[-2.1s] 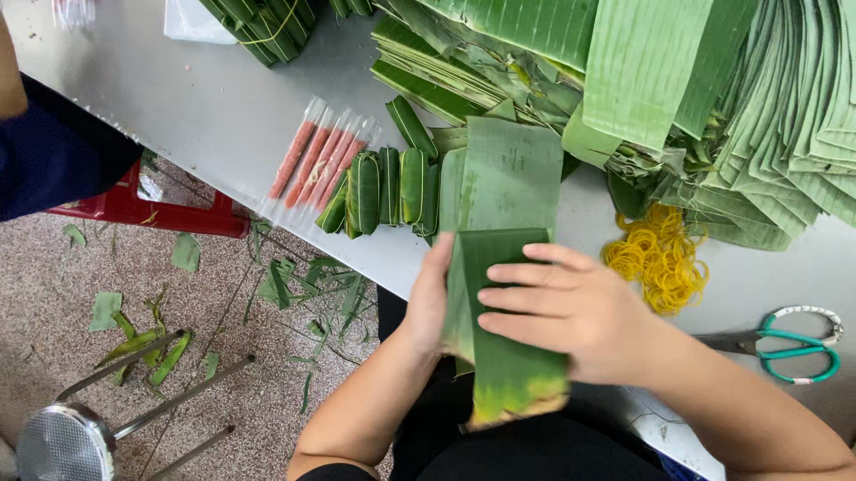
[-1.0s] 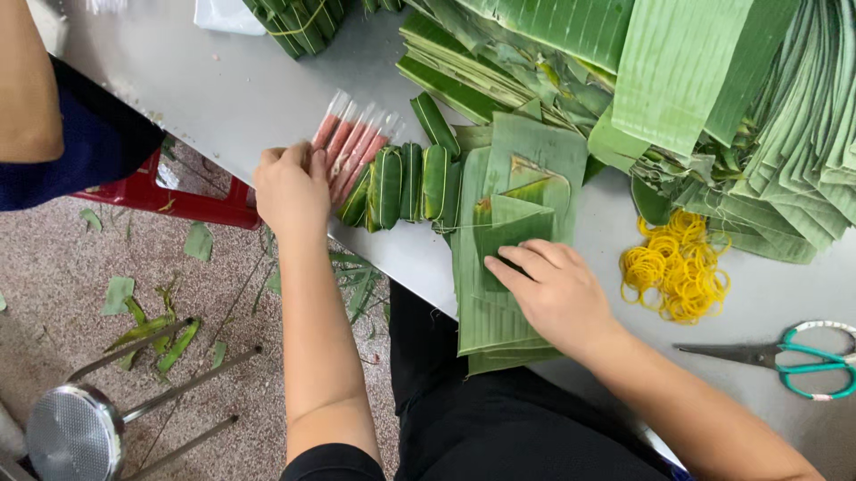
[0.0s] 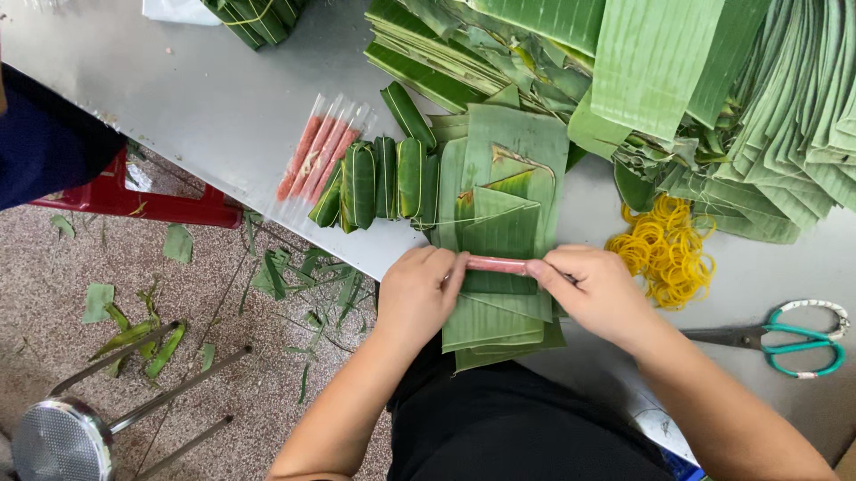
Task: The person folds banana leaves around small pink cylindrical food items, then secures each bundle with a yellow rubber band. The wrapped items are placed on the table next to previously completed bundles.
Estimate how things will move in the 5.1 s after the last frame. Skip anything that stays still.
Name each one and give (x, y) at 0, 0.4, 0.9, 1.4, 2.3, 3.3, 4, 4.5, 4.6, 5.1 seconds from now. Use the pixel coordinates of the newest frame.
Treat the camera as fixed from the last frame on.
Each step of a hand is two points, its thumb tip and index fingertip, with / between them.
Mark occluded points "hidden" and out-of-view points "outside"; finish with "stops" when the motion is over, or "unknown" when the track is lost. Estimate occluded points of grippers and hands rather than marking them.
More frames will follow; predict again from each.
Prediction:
banana leaf wrap: (500, 234) (502, 237) (511, 247) (505, 229) (515, 254) (506, 196) (499, 279) (530, 305) (534, 312) (533, 304)
left hand: (465, 259)/(451, 270) (486, 298)/(491, 263) (495, 273)/(497, 247) (481, 312)/(487, 284) (508, 280)/(506, 256) (496, 214)/(495, 156) (518, 300)/(522, 255) (524, 360)/(526, 245) (516, 377)/(523, 250) (541, 342)/(536, 271)
right hand: (531, 271)/(551, 285) (521, 297)/(520, 261) (522, 274)/(525, 245) (526, 259)/(519, 229) (523, 279)/(520, 250) (522, 210)/(520, 173) (541, 280)/(534, 227) (540, 363)/(533, 283) (549, 363)/(539, 290) (537, 354)/(532, 299)

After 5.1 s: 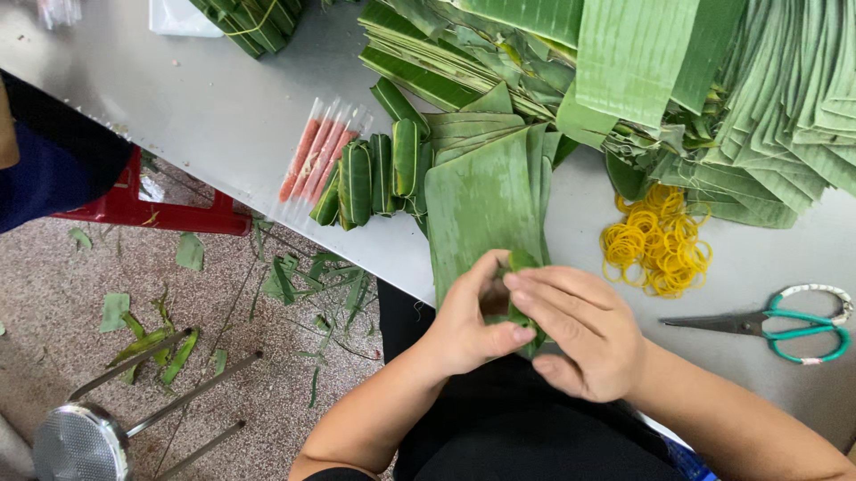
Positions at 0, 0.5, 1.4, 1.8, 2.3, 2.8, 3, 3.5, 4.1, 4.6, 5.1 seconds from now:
banana leaf wrap: (523, 297) (530, 309) (543, 331) (545, 330) (530, 331) (526, 335) (534, 329) (504, 299) (450, 253) (498, 310) (514, 342)
yellow rubber band: hidden hidden hidden hidden hidden hidden (684, 255) (512, 292) (469, 304) (508, 326) (545, 339)
left hand: (531, 334)/(526, 265) (494, 325)/(561, 326) (516, 329)/(545, 309) (549, 366)/(541, 288) (533, 388)/(515, 269) (526, 393)/(514, 272) (532, 388)/(522, 269) (515, 354)/(491, 253) (420, 277)/(474, 219) (528, 361)/(475, 254) (502, 398)/(528, 279)
right hand: (528, 347)/(519, 291) (516, 343)/(514, 318) (553, 320)/(538, 313) (564, 294)/(531, 291) (695, 215)/(697, 213) (693, 214)/(705, 223) (652, 253)/(660, 248) (544, 333)/(534, 330) (514, 373)/(520, 350) (538, 335)/(496, 319) (551, 294)/(528, 302)

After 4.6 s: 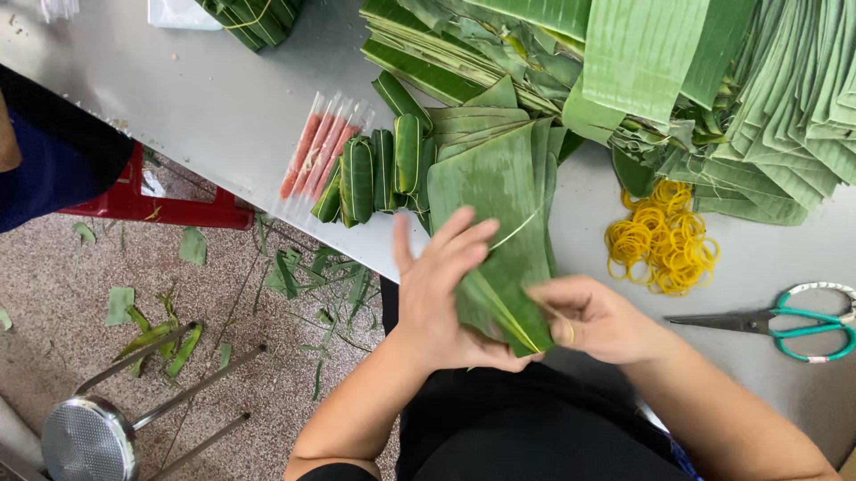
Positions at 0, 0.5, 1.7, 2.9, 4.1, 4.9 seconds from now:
banana leaf wrap: (506, 307) (520, 340) (384, 147) stops
banana leaf wrap: hidden hidden (495, 216) (393, 226) (442, 208) (252, 187)
yellow rubber band: (515, 323) (551, 337) hidden hidden hidden hidden
pale green banana leaf strip: (642, 56) (642, 56) (642, 56) (687, 210) hidden hidden
large dark green banana leaf: (538, 15) (538, 15) (538, 15) (538, 15) (676, 23) (504, 66)
left hand: (535, 359)/(483, 250) (507, 395)/(536, 276) (509, 200)/(535, 176) (412, 218)/(437, 216) (425, 203)/(476, 184) (286, 196)/(320, 191)
right hand: (545, 333)/(501, 316) (558, 292)/(534, 300) (516, 322)/(502, 293) (795, 276)/(749, 319) (515, 8)/outside (666, 64)/(638, 28)

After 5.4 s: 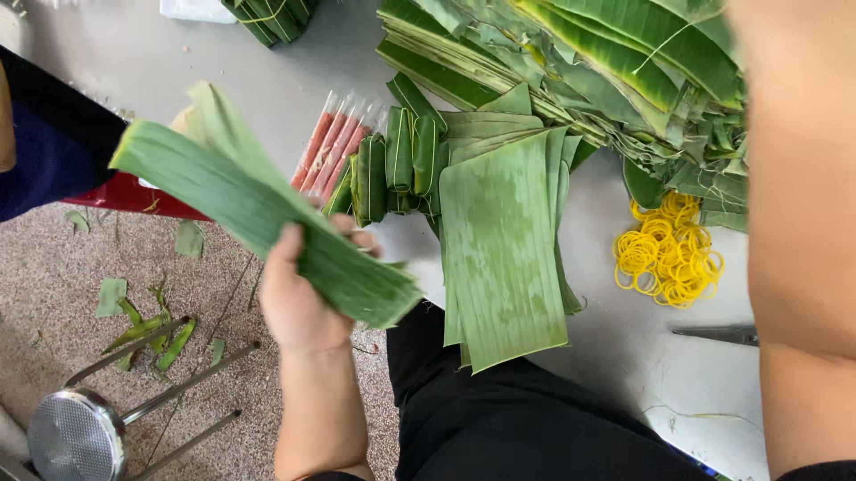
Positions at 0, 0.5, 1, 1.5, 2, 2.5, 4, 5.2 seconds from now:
pink food stick in plastic: (313, 148) (313, 148) (313, 148) (313, 148) (313, 148) (301, 142) (491, 294) hidden
banana leaf wrap: (274, 220) (443, 215) (533, 319) (525, 334) (500, 251) (496, 260) (509, 280) (494, 291)
left hand: (291, 236)/(314, 212) (459, 261)/(473, 238) (491, 250)/(527, 257) (528, 341)/(523, 331) (319, 172)/(303, 153) (312, 156)/(287, 132) (491, 328)/(492, 293) (496, 363)/(498, 343)

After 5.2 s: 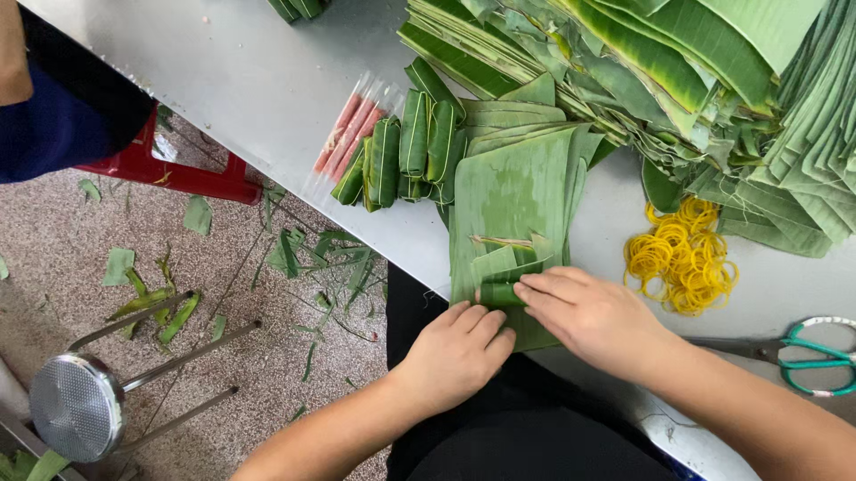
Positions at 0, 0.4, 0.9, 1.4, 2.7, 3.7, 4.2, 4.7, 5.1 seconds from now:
banana leaf wrap: (506, 283) (512, 279) (511, 263) (515, 258) (483, 270) (526, 294) (520, 326) (558, 330) (560, 349)
left hand: (503, 356)/(507, 336) (498, 319)/(502, 301) (509, 295)/(504, 272) (509, 269)/(505, 247) (516, 279)/(507, 237) (541, 340)/(513, 244) (510, 327)/(562, 299) (535, 374)/(559, 283) (548, 373)/(563, 297)
right hand: (536, 314)/(521, 287) (534, 324)/(527, 286) (526, 303)/(522, 269) (527, 268)/(520, 242) (530, 292)/(532, 232) (539, 328)/(524, 264) (530, 334)/(527, 309) (569, 294)/(554, 282) (578, 305)/(556, 295)

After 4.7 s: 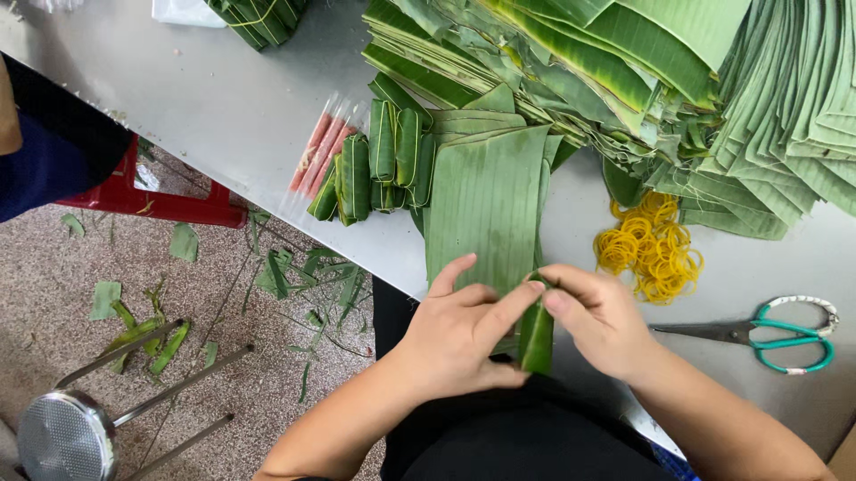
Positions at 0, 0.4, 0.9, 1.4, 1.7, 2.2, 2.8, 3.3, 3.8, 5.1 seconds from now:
banana leaf wrap: (536, 327) (537, 346) (523, 300) (522, 300) (531, 318) (490, 278) (469, 272) (511, 283) (477, 349) (355, 180)
yellow rubber band: hidden hidden hidden (654, 232) (575, 286) (510, 336) (523, 300) (506, 296) (489, 353) hidden
left hand: (516, 372)/(532, 281) (528, 371)/(534, 294) (531, 347)/(505, 255) (528, 355)/(510, 244) (525, 383)/(531, 255) (509, 338)/(476, 230) (498, 309)/(436, 218) (530, 332)/(491, 231) (468, 410)/(490, 287) (359, 181)/(312, 157)
right hand: (545, 291)/(532, 280) (552, 302)/(530, 293) (619, 248)/(631, 233) (662, 232)/(667, 227) (599, 290)/(595, 277) (537, 364)/(531, 355) (607, 348)/(550, 327) (527, 337)/(503, 291) (519, 292)/(500, 293) (498, 38)/(513, 4)

